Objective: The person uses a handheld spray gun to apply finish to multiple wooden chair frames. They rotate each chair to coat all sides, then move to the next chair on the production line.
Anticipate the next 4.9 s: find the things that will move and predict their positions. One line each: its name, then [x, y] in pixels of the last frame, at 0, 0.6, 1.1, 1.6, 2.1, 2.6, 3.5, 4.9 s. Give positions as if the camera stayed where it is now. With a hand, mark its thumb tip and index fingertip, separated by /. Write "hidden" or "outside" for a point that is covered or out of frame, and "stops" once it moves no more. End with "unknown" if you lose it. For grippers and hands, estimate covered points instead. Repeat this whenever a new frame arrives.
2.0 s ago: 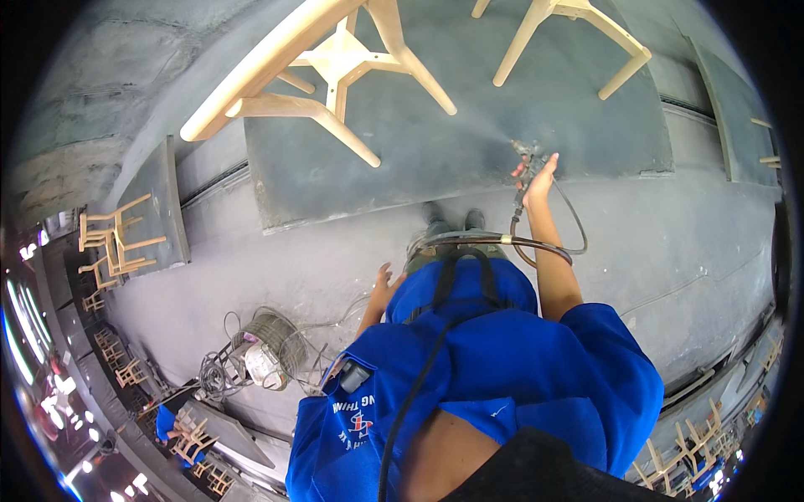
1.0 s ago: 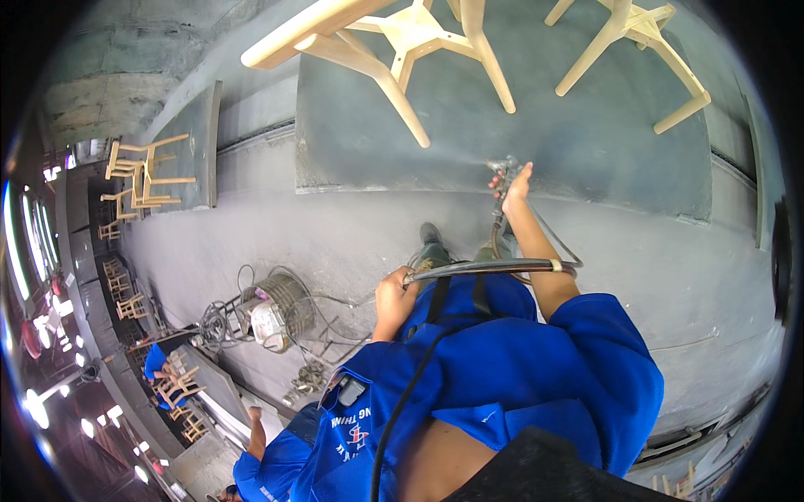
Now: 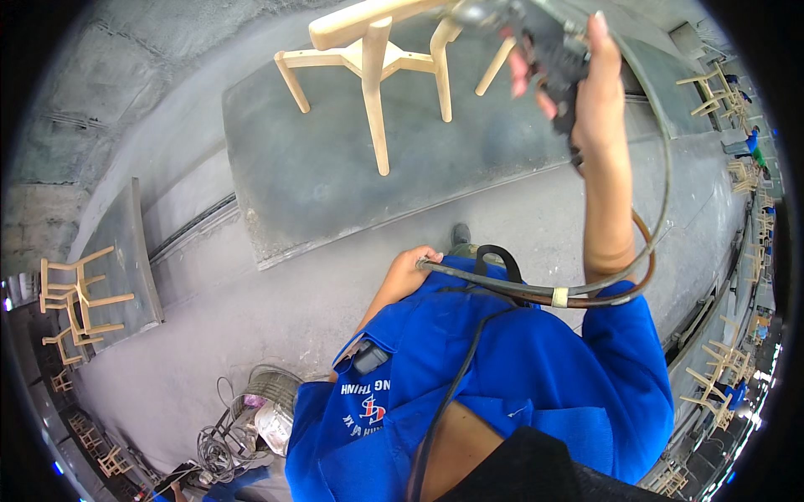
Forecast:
metal spray gun: [546, 50] [577, 160] [558, 194] [617, 138] [615, 125] [526, 143] [484, 101] [453, 157]
light wooden chair frame: [373, 58] [373, 58] [381, 72] [395, 84] [369, 87] stops
taped spray gun hoses: [553, 296] [540, 294] [563, 282] [603, 235] [631, 194] [552, 239] [557, 174] [540, 275]
left hand: [439, 257]/[434, 264] [347, 102]/[317, 86] [345, 97]/[325, 86] [497, 58]/[450, 18] [455, 217]/[446, 222] [445, 281]/[459, 296] [533, 250]/[502, 248] [403, 295]/[392, 259]
right hand: [600, 27]/[516, 38] [607, 172]/[566, 153] [563, 197]/[544, 200] [646, 151]/[599, 130] [657, 141]/[590, 118] [543, 134]/[518, 145] [498, 93]/[478, 105] [447, 164]/[446, 166]

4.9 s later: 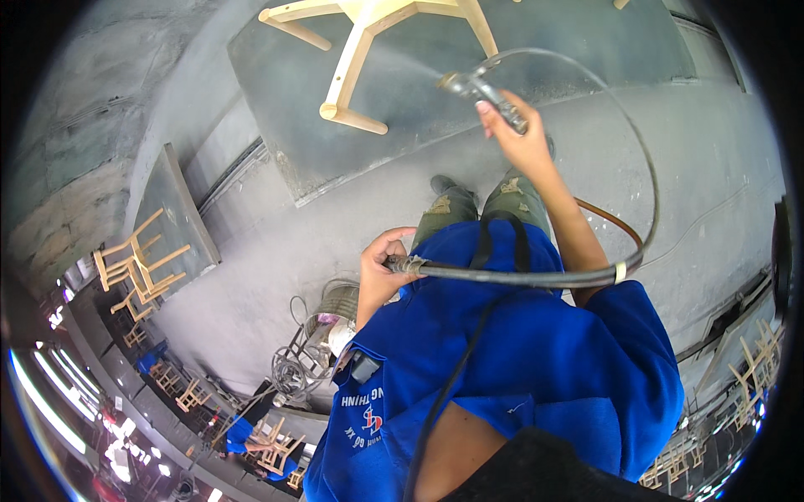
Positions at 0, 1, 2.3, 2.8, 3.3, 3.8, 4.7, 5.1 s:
metal spray gun: [487, 97] [441, 137] [466, 103] [493, 84] [550, 145] [540, 133] [632, 56] [584, 70]
light wooden chair frame: [373, 10] [373, 10] [373, 10] [373, 10] [362, 16] [362, 93] outside outside
taped spray gun hoses: [590, 277] [505, 222] [544, 244] [536, 295] [536, 298] [566, 246] [627, 168] [584, 165]
left hand: [425, 273]/[413, 231] [410, 270]/[400, 247] [394, 224]/[403, 215] [384, 187]/[392, 182] [346, 97]/[338, 102] [404, 187]/[402, 189] [441, 30]/[442, 44] [462, 177]/[461, 181]
right hand: [478, 109]/[480, 108] [452, 119]/[438, 138] [461, 111]/[471, 100] [499, 109]/[498, 79] [553, 158]/[551, 138] [549, 131]/[539, 141] [663, 56]/[613, 51] [606, 59]/[578, 68]

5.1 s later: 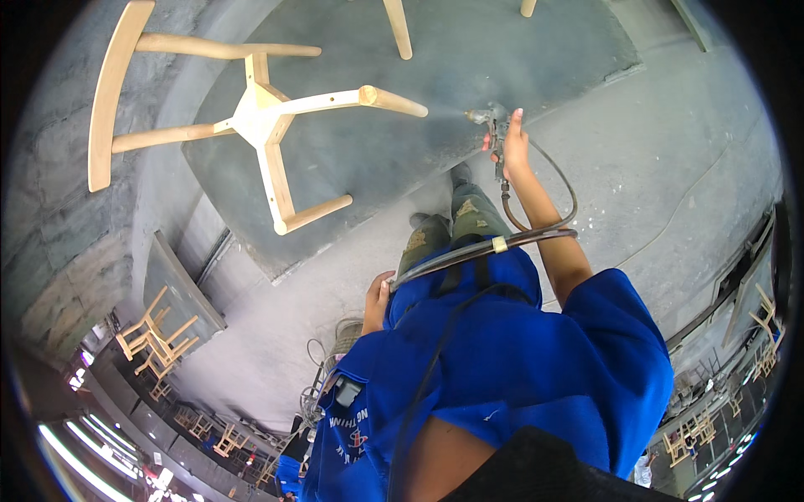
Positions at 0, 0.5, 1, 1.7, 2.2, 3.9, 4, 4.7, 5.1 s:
metal spray gun: [496, 129] [455, 151] [383, 185] [377, 226] [385, 213] [238, 229] [233, 230] [170, 275] [231, 161]
taped spray gun hoses: [500, 245] [503, 259] [440, 360] [447, 317] [433, 301] [297, 317] [297, 322] [290, 392] [335, 326]
left hand: [385, 280]/[391, 275] [382, 307]/[374, 296] [353, 340]/[345, 311] [372, 334]/[356, 304] [349, 341]/[336, 318] [300, 359]/[292, 345] [298, 357]/[290, 343] [291, 353]/[276, 332] [300, 354]/[280, 331]
right hand: [520, 107]/[490, 127] [439, 155]/[452, 143] [373, 195]/[380, 165] [388, 211]/[364, 215] [384, 202]/[385, 210] [241, 234]/[229, 223] [237, 235]/[225, 223] [169, 285]/[159, 264] [232, 133]/[227, 159]

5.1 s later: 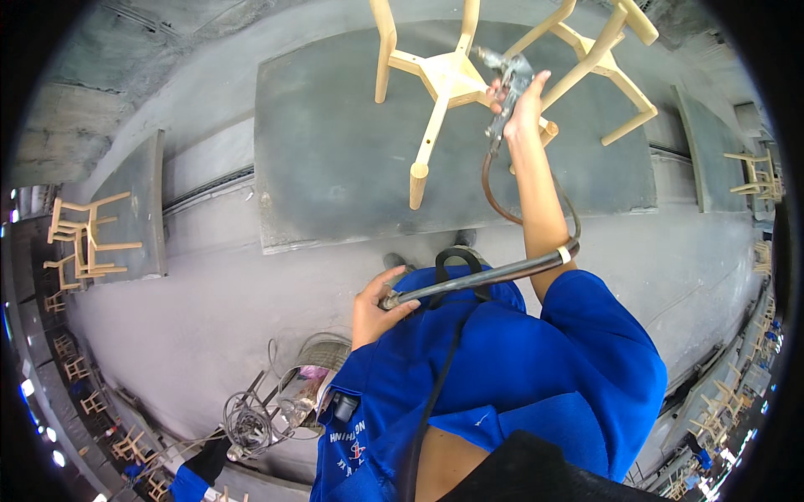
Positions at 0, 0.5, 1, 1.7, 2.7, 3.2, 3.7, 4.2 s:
metal spray gun: [511, 83] [496, 184] [466, 154] [489, 153] [540, 155] [555, 125] [500, 88] outside
taped spray gun hoses: [546, 261] [558, 246] [510, 235] [507, 227] [571, 280] [557, 278] [546, 262] [508, 270]
left hand: [415, 305]/[402, 265] [480, 272]/[463, 250] [474, 269]/[461, 262] [471, 261]/[462, 254] [453, 276]/[451, 265] [433, 271]/[430, 257] [418, 279]/[416, 262] [383, 271]/[378, 243]
right hand: [551, 74]/[506, 78] [523, 170]/[487, 177] [489, 157]/[460, 147] [512, 163]/[489, 140] [561, 143]/[537, 147] [587, 117]/[556, 115] [517, 72]/[491, 84] [313, 7]/outside

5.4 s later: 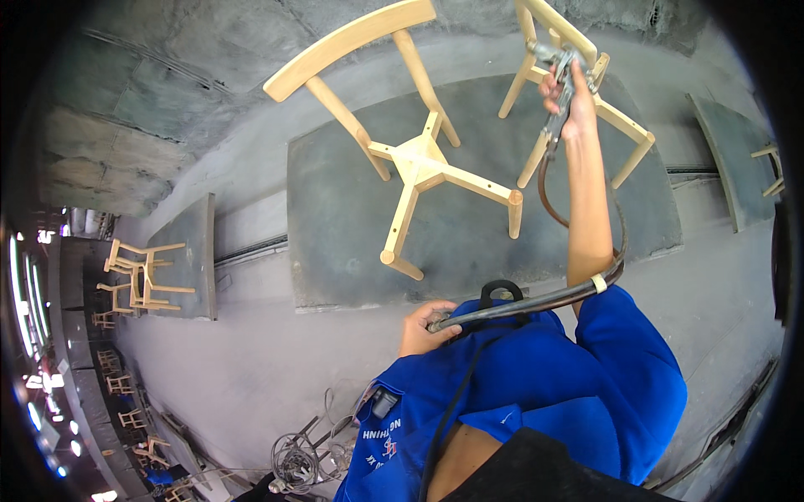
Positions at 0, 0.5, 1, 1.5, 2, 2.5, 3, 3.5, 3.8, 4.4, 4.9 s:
metal spray gun: [563, 75] [552, 167] [616, 256] [631, 343] [671, 361] [701, 309] [727, 300] [730, 268] [731, 220] [700, 206] [678, 266]
light wooden chair frame: [580, 90] [580, 90] [580, 90] [580, 90] [607, 111] [669, 176] [684, 147] [691, 154] [718, 174] [696, 171] [578, 143]
taped spray gun hoses: [584, 289] [611, 287] [638, 356] [583, 412] [636, 417] [678, 375] [708, 352] [720, 318] [733, 285] [701, 281] [682, 313]
left hand: [460, 328]/[453, 304] [517, 330]/[508, 306] [547, 338]/[546, 312] [545, 157]/[526, 106] [534, 52]/[543, 33] [671, 175]/[683, 162] [748, 173]/[750, 162] [698, 159]/[697, 140] [734, 144]/[733, 129] [702, 66]/[685, 37] [630, 251]/[615, 248]
right hand: [575, 59]/[551, 68] [560, 155]/[550, 168] [621, 251]/[607, 262] [631, 342]/[621, 344] [669, 362]/[663, 358] [712, 309]/[693, 307] [740, 304]/[722, 295] [739, 268]/[724, 269] [739, 217]/[725, 220] [711, 201]/[695, 204] [685, 248]/[671, 260]

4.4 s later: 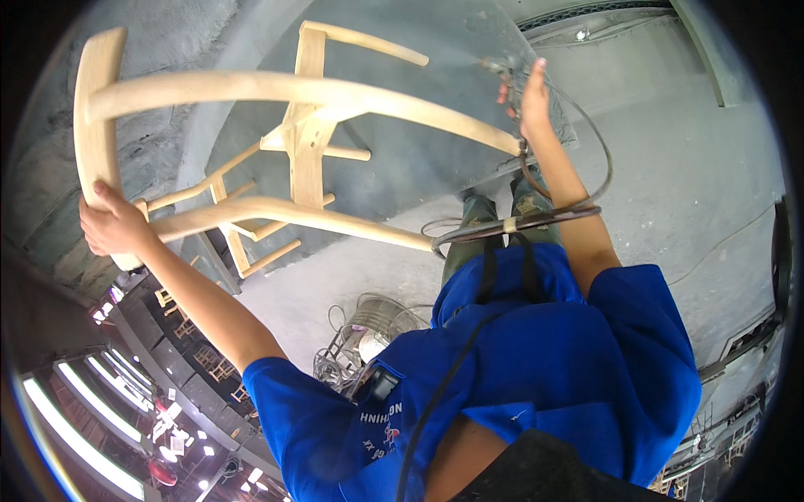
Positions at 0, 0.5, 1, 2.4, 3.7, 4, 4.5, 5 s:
metal spray gun: [513, 79] [503, 181] [340, 134] [354, 117] [230, 209] [202, 281] [159, 319] [484, 157]
light wooden chair frame: [308, 125] [280, 120] [250, 139] [253, 123] [284, 133] [295, 126] [308, 124] [331, 126]
taped spray gun hoses: [510, 226] [507, 258] [390, 254] [394, 235] [368, 336] [344, 372] [334, 387] [473, 350]
left hand: [102, 177]/[87, 196] [373, 201]/[351, 205] [340, 194]/[330, 197] [328, 192]/[325, 195] [392, 213]/[379, 211] [401, 213]/[388, 208] [412, 212]/[393, 205] [405, 215]/[390, 208]
right hand: [542, 61]/[504, 77] [507, 154]/[498, 170] [351, 113]/[337, 134] [372, 109]/[352, 117] [242, 243]/[233, 182] [231, 327]/[206, 246] [156, 350]/[165, 293] [562, 244]/[476, 115]

